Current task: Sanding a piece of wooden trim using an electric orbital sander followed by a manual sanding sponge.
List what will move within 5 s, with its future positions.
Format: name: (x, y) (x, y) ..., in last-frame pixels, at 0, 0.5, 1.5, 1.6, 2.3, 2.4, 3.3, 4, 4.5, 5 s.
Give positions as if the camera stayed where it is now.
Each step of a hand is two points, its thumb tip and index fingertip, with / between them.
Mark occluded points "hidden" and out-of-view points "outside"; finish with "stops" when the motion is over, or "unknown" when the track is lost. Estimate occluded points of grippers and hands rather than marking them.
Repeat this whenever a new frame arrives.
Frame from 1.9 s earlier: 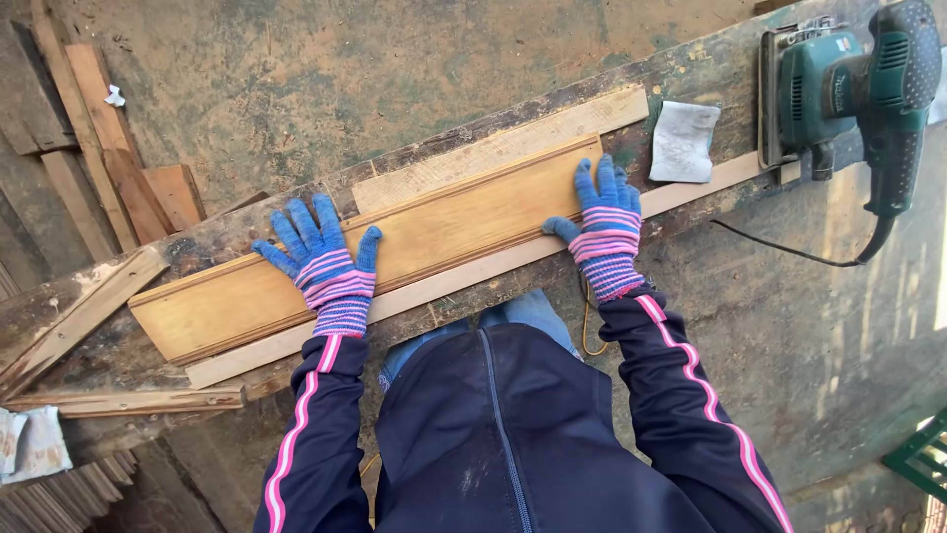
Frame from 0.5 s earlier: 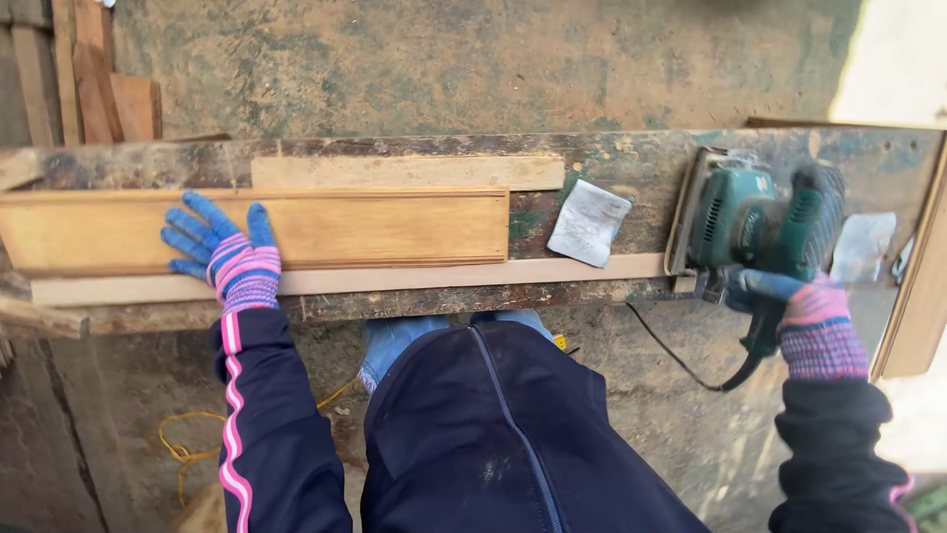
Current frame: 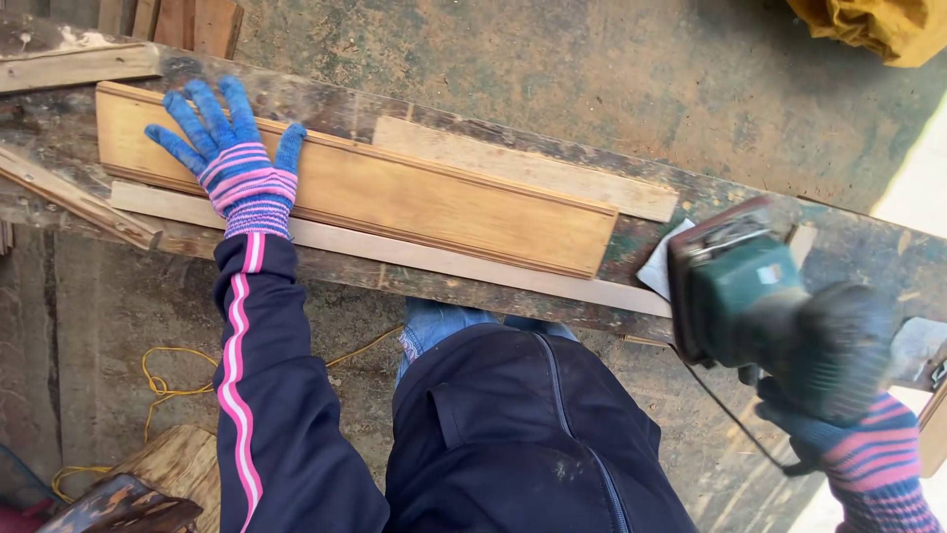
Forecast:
green electric orbital sander: (769, 314) (564, 260) (552, 249) (551, 249) (517, 246) (513, 246) (445, 227) (388, 216) (351, 209) (269, 203)
left hand: (300, 128)/(221, 77) (289, 141)/(223, 98) (290, 144)/(230, 103) (290, 144)/(230, 103) (282, 142)/(221, 101) (281, 142)/(220, 102) (274, 141)/(216, 100) (218, 163)/(130, 138) (169, 187)/(117, 167) (156, 189)/(116, 170)
right hand: (722, 361)/(698, 285) (606, 319)/(619, 276) (597, 296)/(605, 262) (595, 297)/(604, 264) (557, 295)/(567, 262) (554, 294)/(565, 258) (476, 275)/(485, 240) (412, 264)/(423, 230) (382, 252)/(383, 216) (283, 251)/(295, 208)

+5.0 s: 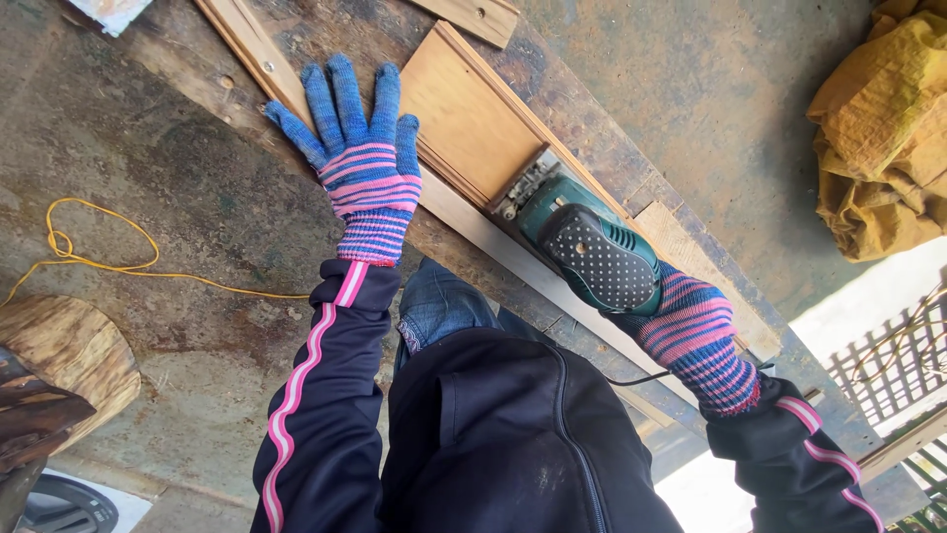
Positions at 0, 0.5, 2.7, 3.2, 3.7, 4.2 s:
green electric orbital sander: (580, 237) (542, 186) (740, 375) (747, 373) (735, 373) (695, 350)
right hand: (606, 311)/(621, 267) (563, 269)/(587, 227) (774, 426)/(780, 392) (777, 433)/(780, 400) (766, 432)/(771, 401) (753, 461)/(759, 434)

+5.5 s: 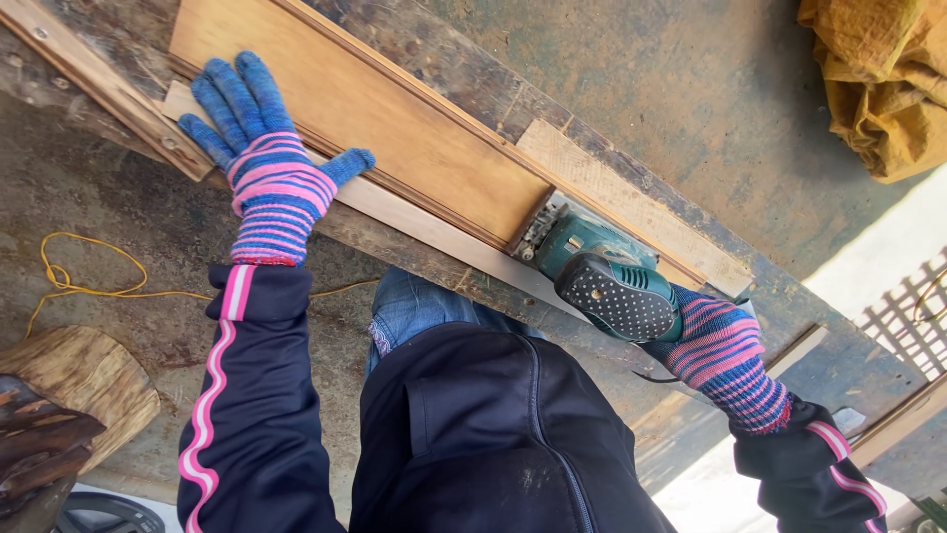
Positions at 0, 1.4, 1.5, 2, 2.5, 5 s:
green electric orbital sander: (601, 272) (412, 175) (406, 169) (344, 136) (261, 97) (721, 348)
left hand: (368, 160)/(235, 56) (462, 306)/(468, 283) (496, 302)/(509, 272) (574, 284)/(595, 256) (566, 285)/(584, 260) (395, 172)/(298, 57)
right hand: (631, 335)/(649, 301) (438, 250)/(459, 202) (433, 247)/(458, 193) (370, 224)/(398, 164) (316, 203)/(349, 153) (752, 415)/(761, 386)

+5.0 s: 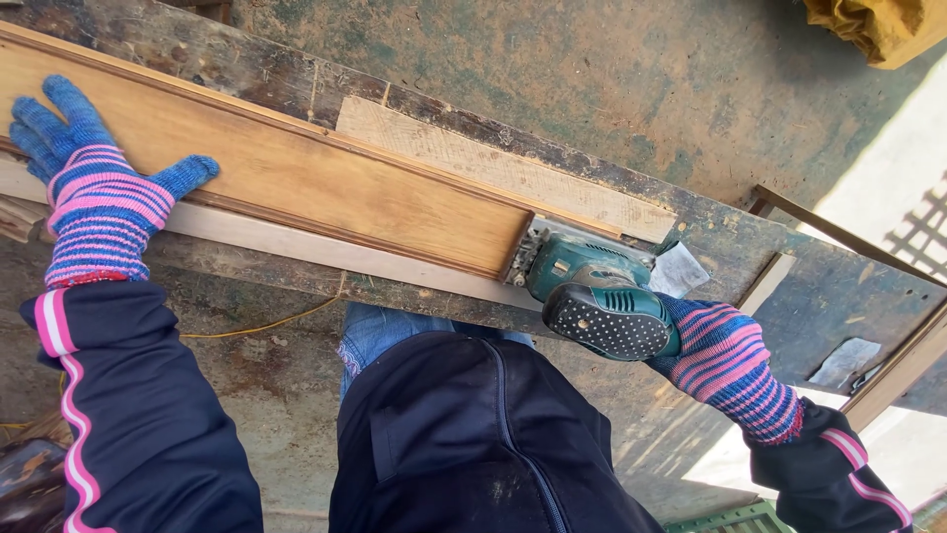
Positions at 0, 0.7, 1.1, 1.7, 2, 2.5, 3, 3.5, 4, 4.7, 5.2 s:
green electric orbital sander: (592, 290) (579, 283) (566, 276) (532, 263) (506, 255) (465, 234) (409, 209) (326, 171) (165, 120) (483, 223) (805, 361)
left hand: (204, 171)/(43, 78) (210, 169)/(47, 70) (216, 164)/(47, 68) (213, 163)/(40, 71) (211, 165)/(36, 74) (205, 175)/(44, 88) (118, 165)/outside (98, 177)/(12, 132) (110, 250)/(55, 213) (219, 266)/(184, 212) (422, 303)/(399, 242)
right hand: (629, 360)/(640, 325) (604, 350)/(613, 303) (584, 345)/(589, 295) (519, 338)/(530, 291) (477, 331)/(487, 283) (414, 312)/(436, 274) (313, 290)/(332, 242) (165, 262)/(196, 205) (29, 202)/(65, 146) (477, 428)/(515, 374) (684, 392)/(709, 355)

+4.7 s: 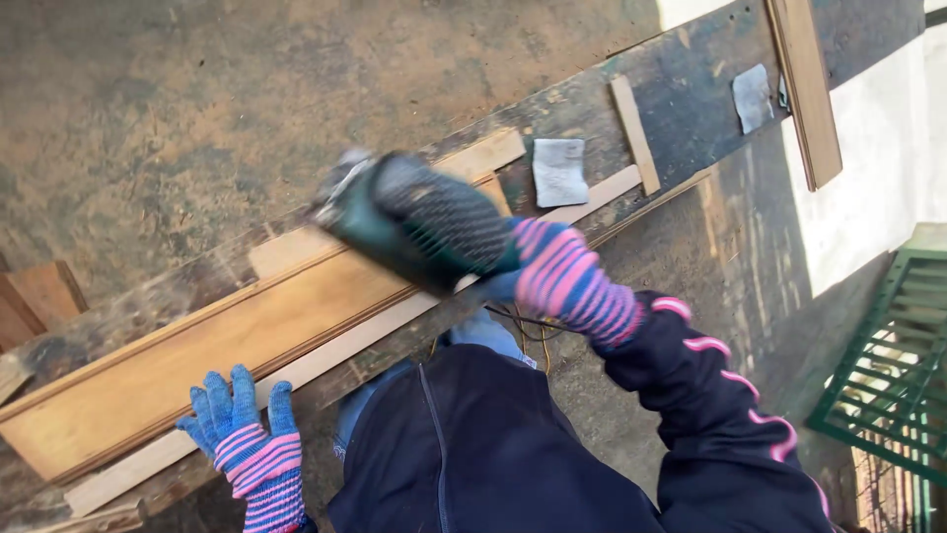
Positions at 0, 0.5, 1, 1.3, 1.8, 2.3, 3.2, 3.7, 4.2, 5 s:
green electric orbital sander: (414, 219) (725, 100) (711, 134) stops
folded grey-white sanding pad: (559, 172) (559, 172) (559, 172) (586, 166) (396, 237) (485, 364) (399, 360) (448, 259) (512, 208) (478, 240)
left hand: (288, 389)/(242, 372) (427, 302)/(373, 275) (358, 320)/(286, 319) (281, 332)/(201, 328) (298, 320)/(234, 261) (324, 383)/(311, 258) (373, 327)/(400, 302) (327, 325)/(284, 268) (300, 331)/(245, 275) (296, 325)/(245, 268)
right hand: (473, 300)/(471, 254) (629, 186)/(625, 152) (595, 207)/(609, 140) (570, 207)/(582, 167) (401, 278)/(400, 253) (546, 383)/(514, 357) (407, 412)/(393, 371) (413, 312)/(413, 291) (515, 248)/(519, 273) (435, 324)/(445, 329)

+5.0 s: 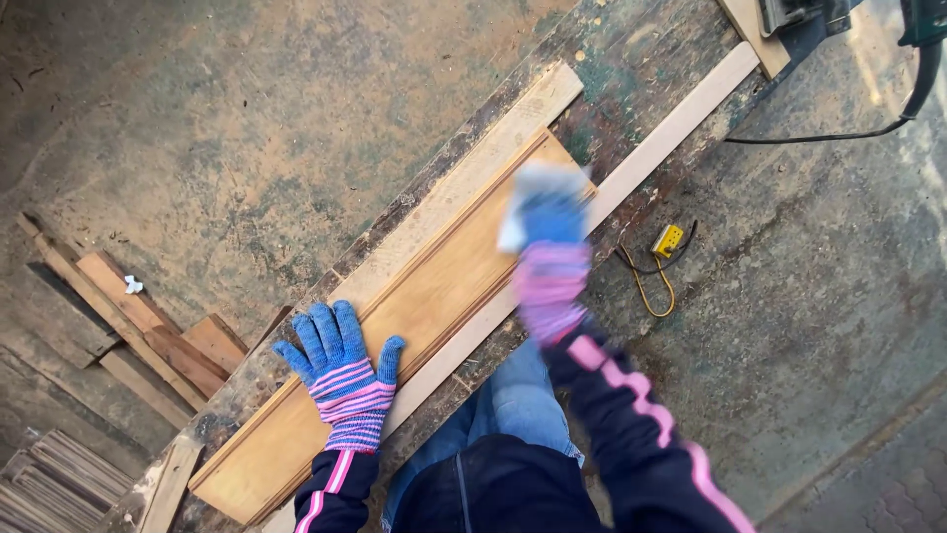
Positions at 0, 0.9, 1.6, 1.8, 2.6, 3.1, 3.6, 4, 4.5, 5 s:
folded grey-white sanding pad: (542, 203) (442, 326) (555, 118) (415, 271) (570, 161) (546, 204) (531, 167) (422, 263) (416, 314) (344, 394)
left hand: (398, 340)/(340, 304) (387, 338)/(342, 302) (384, 331)/(338, 304) (386, 328)/(339, 303) (302, 394)/(236, 413) (309, 391)/(245, 408) (313, 392)/(252, 404) (304, 393)/(250, 405) (310, 388)/(251, 398) (310, 434)/(282, 442)
right hand: (522, 302)/(534, 305) (463, 333)/(455, 300) (508, 189)/(501, 179) (446, 278)/(431, 263) (555, 206)/(543, 193) (544, 241)/(525, 229) (537, 206)/(511, 192) (456, 278)/(425, 267) (454, 319)/(417, 311) (377, 395)/(347, 392)

